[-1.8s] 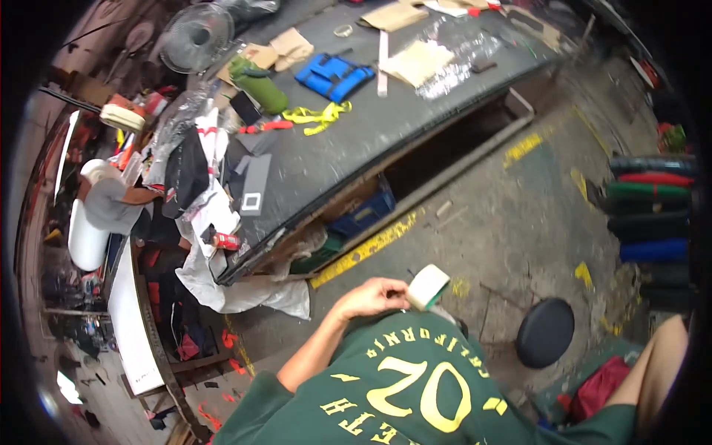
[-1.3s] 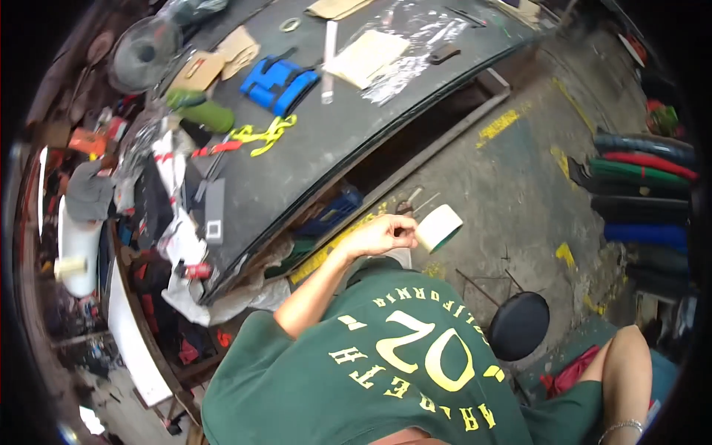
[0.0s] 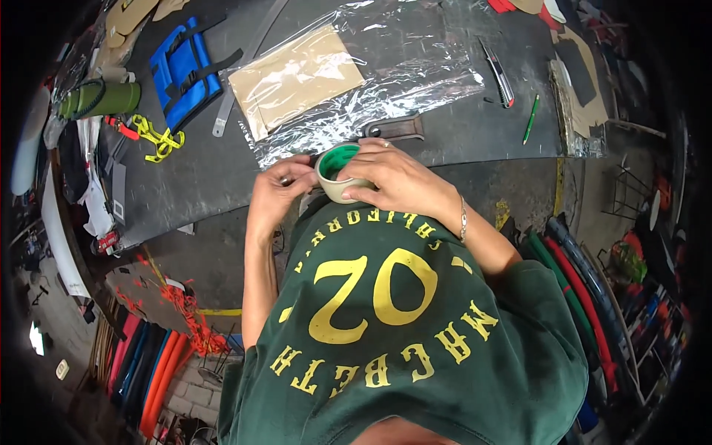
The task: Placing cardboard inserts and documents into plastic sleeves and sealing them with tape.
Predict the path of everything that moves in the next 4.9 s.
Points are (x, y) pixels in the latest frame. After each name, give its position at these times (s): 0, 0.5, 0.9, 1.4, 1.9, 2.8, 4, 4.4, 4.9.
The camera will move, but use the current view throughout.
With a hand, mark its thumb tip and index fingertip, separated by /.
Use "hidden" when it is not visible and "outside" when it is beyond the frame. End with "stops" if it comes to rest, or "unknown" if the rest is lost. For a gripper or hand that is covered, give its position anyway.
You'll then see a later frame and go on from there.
clear tape roll with green core: (344, 172) (276, 185) (279, 200) (292, 213) (269, 212) (252, 218) (274, 231) (278, 226) (281, 221)
flat dark brown metal weight: (394, 130) (394, 130) (399, 131) (392, 114) (371, 91) (319, 140) (288, 160) (326, 110) (323, 97)
left hand: (315, 177)/(311, 163) (255, 193)/(251, 189) (260, 216)/(256, 210) (280, 231)/(275, 223) (257, 229)/(252, 221) (243, 232)/(240, 225) (260, 242)/(256, 236) (266, 237)/(261, 228) (278, 233)/(267, 209)
right hand: (352, 199)/(349, 180) (351, 179)/(343, 154) (420, 142)/(407, 113) (413, 128)/(399, 99) (387, 98)/(376, 73) (340, 147)/(323, 122) (307, 167)/(292, 143) (341, 122)/(335, 92) (341, 108)/(333, 81)

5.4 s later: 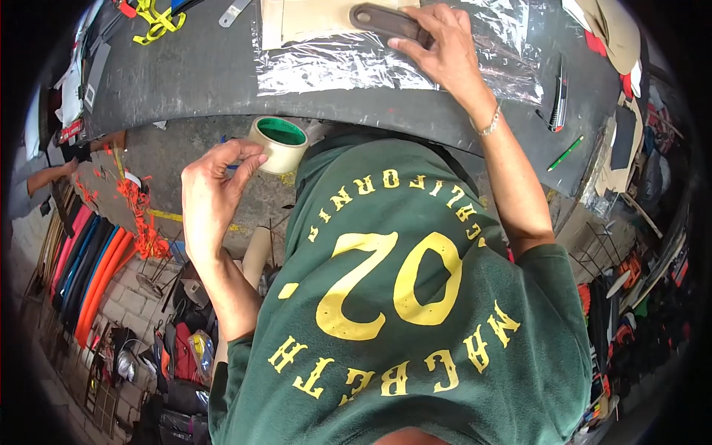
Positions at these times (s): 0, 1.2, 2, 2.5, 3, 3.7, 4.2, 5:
clear tape roll with green core: (277, 145) (276, 127) (317, 133) (377, 104) (492, 94) (525, 101) (514, 96) (518, 92)
flat dark brown metal weight: (387, 22) (319, 20) (286, 34) stops
left hand: (263, 159)/(255, 148) (246, 149)/(239, 145) (279, 129)/(270, 113) (335, 85)/(335, 86) (254, 71)/(255, 70) (228, 86)/(227, 89) (238, 86)/(231, 91) (234, 89)/(228, 93)
right hand: (408, 37)/(416, 12) (334, 38)/(332, 5) (349, 157)/(347, 138) (392, 127)/(394, 108) (497, 98)/(501, 85) (533, 101)/(541, 88) (528, 102)/(542, 98) (504, 86)/(520, 73)

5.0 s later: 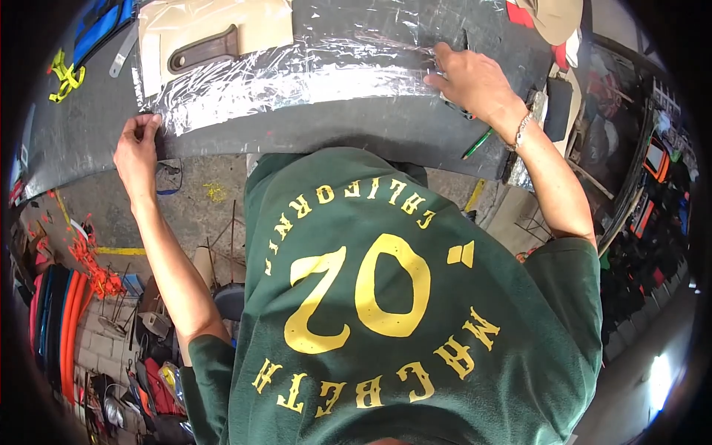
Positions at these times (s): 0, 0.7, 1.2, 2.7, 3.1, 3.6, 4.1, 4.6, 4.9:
clear tape roll with green core: (448, 80) (435, 71) (437, 70) (435, 71) (427, 52) (440, 55) (444, 63) stops
black and red utility knife: (458, 108) (458, 108) (458, 108) (480, 78) (475, 64) (478, 77) (488, 105) (427, 101) (428, 98)
left hand: (159, 115)/(152, 120) (185, 103)/(168, 88) (337, 113)/(332, 70) (403, 72)/(424, 53) (395, 60)/(414, 36) (407, 55)/(426, 41) (426, 58)/(428, 60) (423, 57)/(426, 61) (419, 56)/(423, 60)
right hand: (434, 76)/(450, 61) (428, 73)/(440, 60) (428, 68)/(439, 57) (463, 87)/(468, 90) (447, 53)/(448, 62) (467, 61)/(462, 63) (462, 91)/(461, 96) (410, 114)/(424, 110) (410, 109)/(423, 110)

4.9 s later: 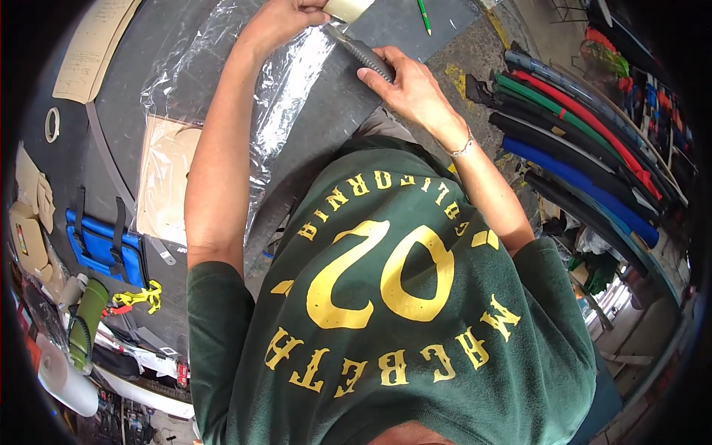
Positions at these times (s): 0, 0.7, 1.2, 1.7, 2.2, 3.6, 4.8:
clear tape roll with green core: (348, 8) (347, 9) (357, 4) (195, 24) (237, 40) (224, 275) (159, 206)
clear plastic sleeve with cardboard inserts: (207, 117) (207, 117) (207, 117) (207, 117) (207, 117) (207, 117) (211, 159)
flat dark brown metal weight: (198, 198) (198, 198) (198, 198) (198, 198) (198, 198) (205, 206) (129, 52)
black and red utility knife: (365, 56) (309, 98) (307, 102) (323, 93) (347, 72) outside outside
left hand: (322, 21)/(329, 17) (326, 21)/(331, 16) (330, 15)/(333, 8) (231, 47)/(226, 35) (258, 68)/(251, 51) (248, 265)/(234, 261) (183, 223)/(174, 216)
right hand: (364, 75)/(376, 57) (345, 104)/(343, 85) (341, 109)/(336, 91) (347, 103)/(351, 86) (361, 76)/(364, 63) (219, 195)/(188, 186) (215, 41)/(210, 34)

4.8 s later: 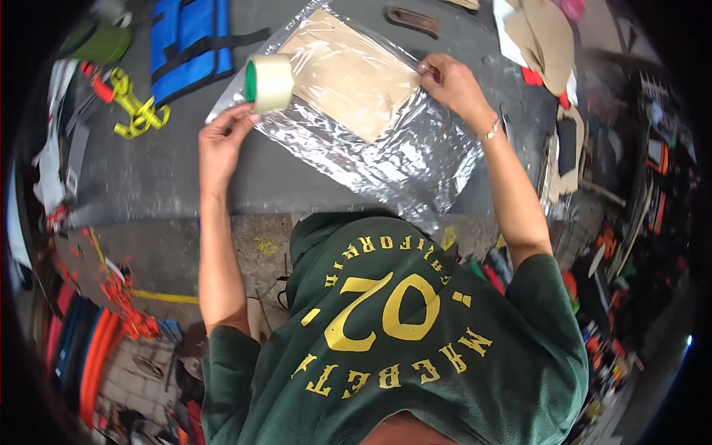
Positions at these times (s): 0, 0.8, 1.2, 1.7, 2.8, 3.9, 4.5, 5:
clear tape roll with green core: (268, 82) (338, 28) (382, 4) (349, 117) (310, 69) (270, 133) (312, 189) (364, 221)
clear plastic sleeve with cardboard inserts: (356, 113) (418, 107) (405, 97) (401, 97) (389, 144) stops
black and red utility knife: (506, 125) (506, 125) (506, 125) (506, 125) (525, 112) (379, 78) stops
left hand: (261, 115)/(259, 103) (441, 16)/(445, 16) (371, 37)/(367, 22) (323, 138)/(327, 125) (287, 89)/(288, 77) (263, 162)/(259, 151) (303, 223)/(298, 207) (340, 244)/(340, 237)
right hand: (430, 75)/(430, 68) (422, 172)/(418, 170) (406, 101)/(402, 91) (457, 45)/(468, 36) (516, 124)/(528, 117) (346, 123)/(339, 94) (372, 160)/(364, 131) (323, 179)/(304, 151)

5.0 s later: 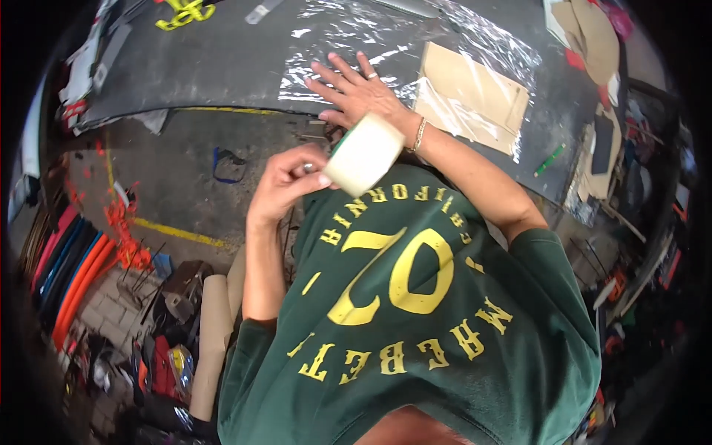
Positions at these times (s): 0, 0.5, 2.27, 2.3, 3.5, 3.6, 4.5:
clear tape roll with green core: (364, 155) (338, 127) (411, 146) (412, 146) (511, 150) (518, 155) (503, 150)
left hand: (329, 177)/(331, 168) (310, 152)/(314, 135) (378, 137)/(379, 123) (377, 136)/(378, 122) (250, 79)/(252, 85) (242, 81)/(244, 87) (240, 91)/(236, 94)
right hand: (329, 114)/(313, 79) (493, 116)/(507, 94) (434, 174)/(422, 139) (434, 173)/(422, 139) (520, 163)/(530, 150) (533, 159)/(543, 158) (511, 143)/(522, 138)

